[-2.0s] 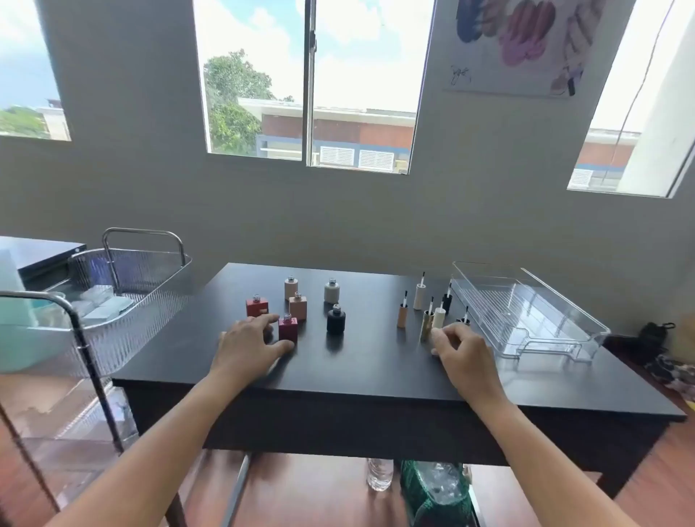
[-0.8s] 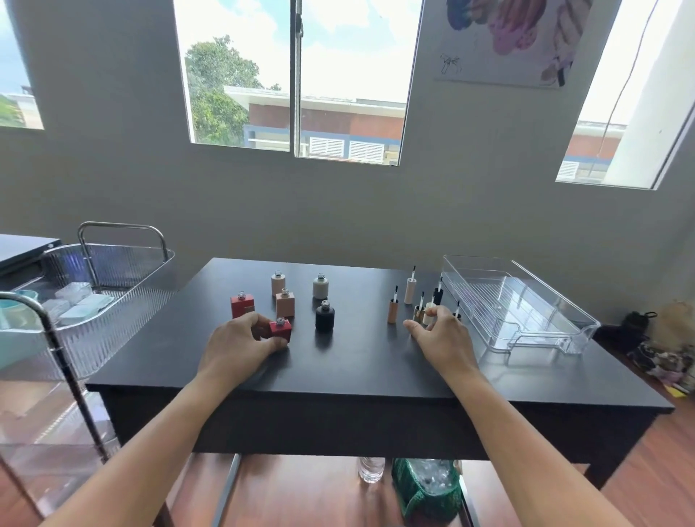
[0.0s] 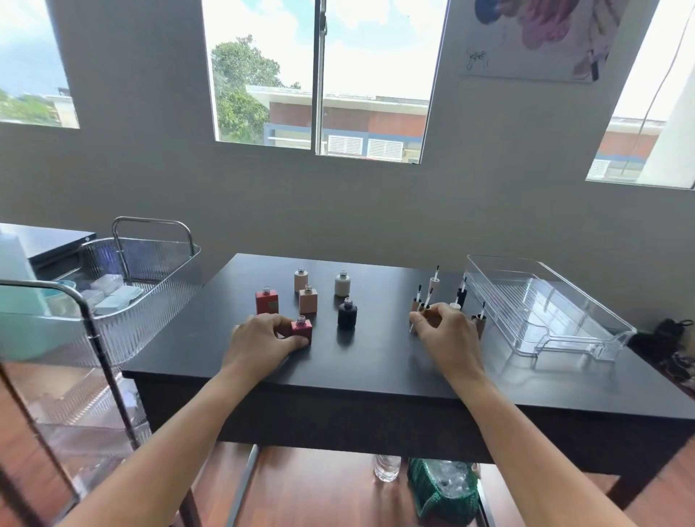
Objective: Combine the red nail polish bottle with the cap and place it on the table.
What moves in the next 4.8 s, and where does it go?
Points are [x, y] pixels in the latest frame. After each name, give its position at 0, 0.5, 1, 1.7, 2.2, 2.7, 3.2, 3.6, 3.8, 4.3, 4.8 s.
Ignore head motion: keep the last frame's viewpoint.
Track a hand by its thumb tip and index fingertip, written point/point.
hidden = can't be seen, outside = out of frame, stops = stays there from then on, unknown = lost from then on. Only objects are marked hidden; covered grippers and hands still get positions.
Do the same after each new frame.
bright red square nail polish bottle: [267, 302] [267, 302] [267, 303] [312, 284] [326, 294] [341, 299] [351, 308] [354, 315] [356, 315] [354, 319] [361, 327]
gold brush cap: [419, 314] [404, 315] [394, 318] [392, 283] [385, 293] [381, 298] [383, 307] [388, 316] [390, 316] [392, 319] [390, 329]
left hand: [307, 334]/[296, 326] [271, 302]/[259, 295] [269, 305]/[258, 299] [325, 292]/[313, 277] [338, 305]/[330, 290] [352, 309]/[347, 289] [360, 320]/[364, 299] [358, 326]/[364, 305] [360, 326]/[365, 304] [358, 328]/[363, 308] [363, 335]/[367, 314]
right hand: [414, 311]/[421, 317] [397, 309]/[404, 318] [387, 312]/[394, 320] [394, 283]/[387, 277] [389, 295]/[380, 286] [390, 299]/[379, 281] [394, 293]/[398, 316] [395, 310]/[401, 303] [403, 315]/[405, 320] [393, 329]/[401, 304] [393, 332]/[391, 314]

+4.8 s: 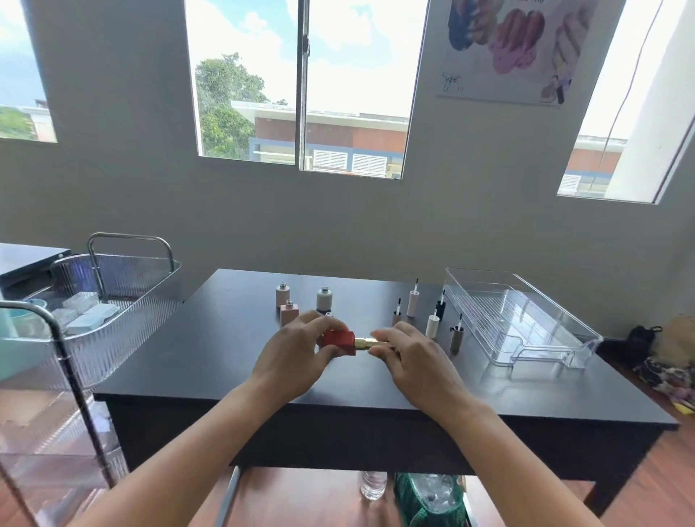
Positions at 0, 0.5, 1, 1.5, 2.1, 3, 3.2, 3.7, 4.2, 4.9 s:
bright red square nail polish bottle: [340, 342] [350, 348] [353, 353] [369, 355] [364, 354] stops
gold brush cap: [368, 343] [371, 350] [379, 339] [369, 326] stops
dark red square nail polish bottle: [281, 348] [281, 348] [281, 348] [281, 348] [281, 348] [311, 337] [330, 335] [335, 332] [341, 335] [345, 336]
rose gold brush cap: [456, 339] [456, 339] [457, 336] [457, 333] [456, 333] [394, 325] [388, 324] [386, 330] [372, 328] [373, 336]
left hand: [343, 349]/[347, 329] [348, 360]/[346, 339] [354, 353]/[354, 332] [362, 356]/[357, 338] [354, 348]/[346, 319] [317, 351]/[311, 338] [336, 346]/[334, 326] [340, 344]/[344, 324] [347, 345]/[353, 324] [350, 349]/[356, 325]
right hand: [372, 346]/[370, 328] [380, 348]/[373, 356] [417, 321]/[420, 328] [445, 336]/[459, 334] [445, 335]/[453, 342] [392, 335]/[399, 324] [394, 324]/[386, 317] [393, 324]/[384, 323] [376, 331]/[373, 314] [372, 336]/[381, 330]

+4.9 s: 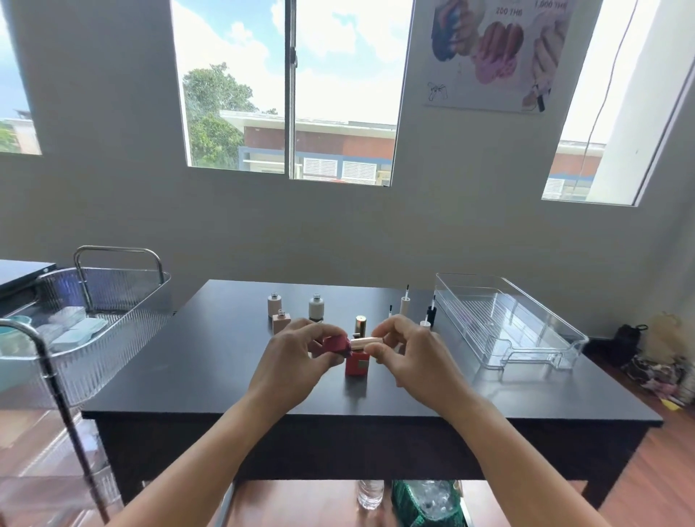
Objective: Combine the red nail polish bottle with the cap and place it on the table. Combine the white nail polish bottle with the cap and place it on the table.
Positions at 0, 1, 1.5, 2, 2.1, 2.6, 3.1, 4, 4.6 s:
dark red square nail polish bottle: [337, 344] [332, 347] [336, 351] [338, 368] [338, 369] [323, 353] [321, 364] stops
rose gold brush cap: [365, 343] [362, 347] [364, 352] [361, 371] [361, 372] [348, 341] [323, 342] stops
left hand: [342, 357]/[347, 333] [338, 359]/[345, 333] [342, 362]/[349, 338] [344, 380]/[345, 359] [344, 380]/[343, 360] [333, 364]/[329, 345] [324, 369]/[318, 355] [323, 372]/[316, 353] [308, 293]/[303, 283]
right hand: [364, 343]/[373, 337] [357, 351]/[372, 346] [364, 349]/[370, 346] [363, 369]/[368, 376] [363, 371]/[367, 379] [381, 340]/[382, 334] [418, 337]/[431, 327] [419, 336]/[422, 336] [414, 342]/[416, 338]

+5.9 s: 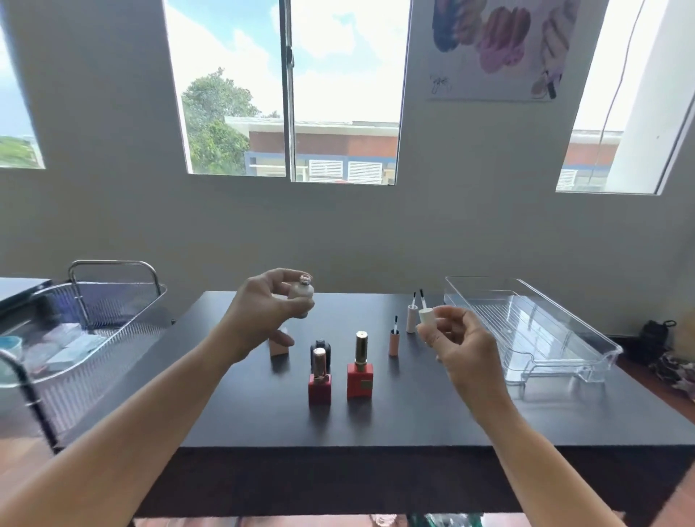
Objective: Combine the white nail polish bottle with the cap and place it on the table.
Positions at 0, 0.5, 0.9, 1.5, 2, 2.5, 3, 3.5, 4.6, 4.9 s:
white round nail polish bottle: [301, 290] [294, 322] [291, 323] [300, 328] [309, 335] [315, 337] [316, 341] [317, 340] [321, 344] [322, 350]
white brush cap: [427, 318] [342, 317] [331, 318] [335, 322] [337, 334] [346, 336] [344, 338] [343, 339] [350, 340] [349, 350]
left hand: [313, 303]/[313, 283] [308, 337]/[301, 307] [304, 338]/[300, 307] [314, 342]/[316, 308] [325, 351]/[326, 315] [329, 353]/[330, 319] [330, 357]/[330, 321] [330, 357]/[331, 321] [334, 360]/[334, 323] [334, 366]/[336, 329]
right hand: [420, 325]/[429, 312] [355, 308]/[355, 303] [342, 309]/[345, 304] [351, 322]/[347, 303] [350, 298]/[372, 345] [358, 334]/[361, 325] [358, 306]/[363, 331] [355, 306]/[371, 360] [356, 341]/[365, 326] [360, 342]/[365, 352]

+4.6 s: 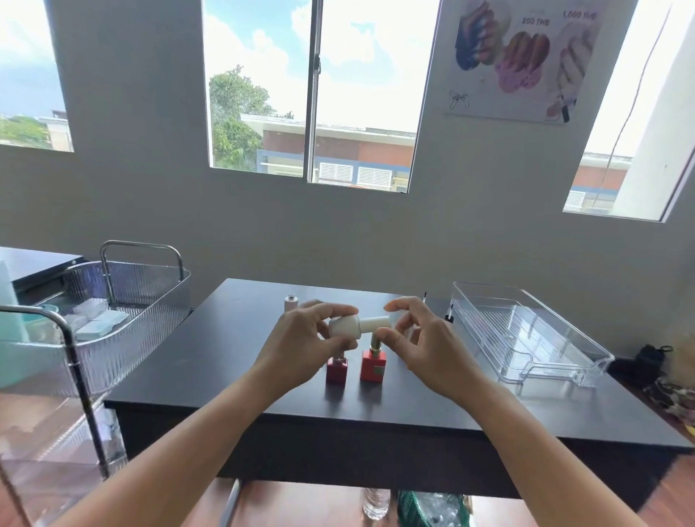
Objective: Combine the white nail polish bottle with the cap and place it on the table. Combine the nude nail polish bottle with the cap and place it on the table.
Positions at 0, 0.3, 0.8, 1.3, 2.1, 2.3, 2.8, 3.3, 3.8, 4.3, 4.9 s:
white round nail polish bottle: [344, 328] [347, 332] [346, 340] [335, 330] [307, 358] [306, 359] [308, 365] stops
white brush cap: [375, 324] [372, 333] [367, 338] [360, 324] [310, 335] stops
nude square nail polish bottle: hidden hidden hidden hidden [297, 326] [297, 326] [297, 326] [298, 325] [297, 276] [323, 285] [330, 292]
nude brush cap: hidden hidden hidden hidden [404, 334] [404, 335] [417, 335] [421, 342] [426, 297] [385, 282] [379, 288]
left hand: [356, 343]/[358, 310] [355, 347]/[360, 316] [348, 346]/[353, 319] [343, 341]/[342, 315] [316, 361]/[306, 348] [318, 362]/[306, 350] [297, 328]/[291, 305] [304, 330]/[295, 318] [310, 286]/[302, 274] [335, 297]/[336, 275] [342, 302]/[346, 283]
right hand: [379, 325]/[386, 314] [381, 328]/[385, 338] [373, 331]/[373, 339] [372, 317]/[378, 338] [399, 340]/[410, 328] [398, 337]/[405, 329] [411, 335]/[412, 336] [417, 345]/[415, 336] [428, 295]/[423, 282] [391, 280]/[387, 275] [381, 285]/[378, 281]

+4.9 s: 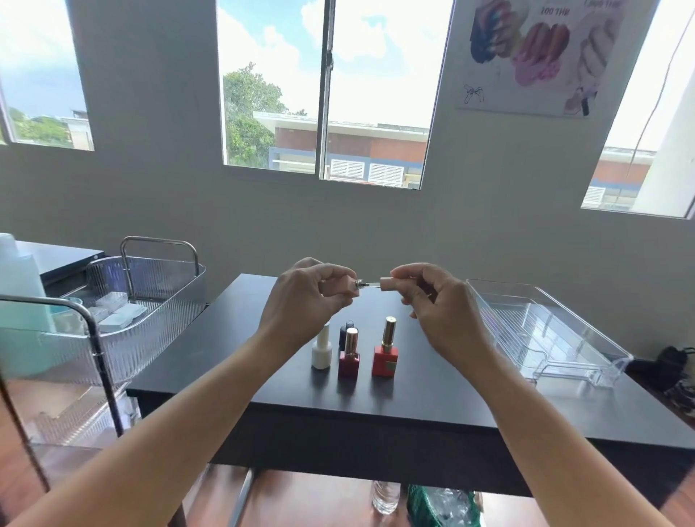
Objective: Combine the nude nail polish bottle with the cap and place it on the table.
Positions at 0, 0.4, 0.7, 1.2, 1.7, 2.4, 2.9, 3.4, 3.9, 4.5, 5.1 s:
nude square nail polish bottle: [343, 287] [353, 301] [355, 305] [352, 311] [348, 312] [351, 317] [353, 322] [358, 326] [342, 299] [305, 331] [307, 335]
nude brush cap: [392, 284] [386, 295] [386, 302] [386, 307] [376, 311] [383, 317] [382, 321] [382, 327] [373, 289] [307, 309] [311, 313]
left hand: [355, 297]/[359, 279] [366, 312]/[366, 299] [368, 315]/[365, 304] [368, 321]/[361, 306] [364, 323]/[359, 309] [364, 325]/[361, 311] [362, 331]/[362, 320] [365, 332]/[361, 317] [355, 311]/[359, 292] [316, 328]/[307, 324] [313, 338]/[311, 327]
right hand: [394, 281]/[390, 276] [393, 299]/[397, 285] [394, 285]/[404, 309] [388, 313]/[391, 291] [386, 297]/[379, 298] [384, 314]/[391, 304] [392, 314]/[393, 314] [389, 325]/[384, 326] [404, 282]/[402, 286] [434, 316]/[448, 307] [426, 312]/[431, 311]

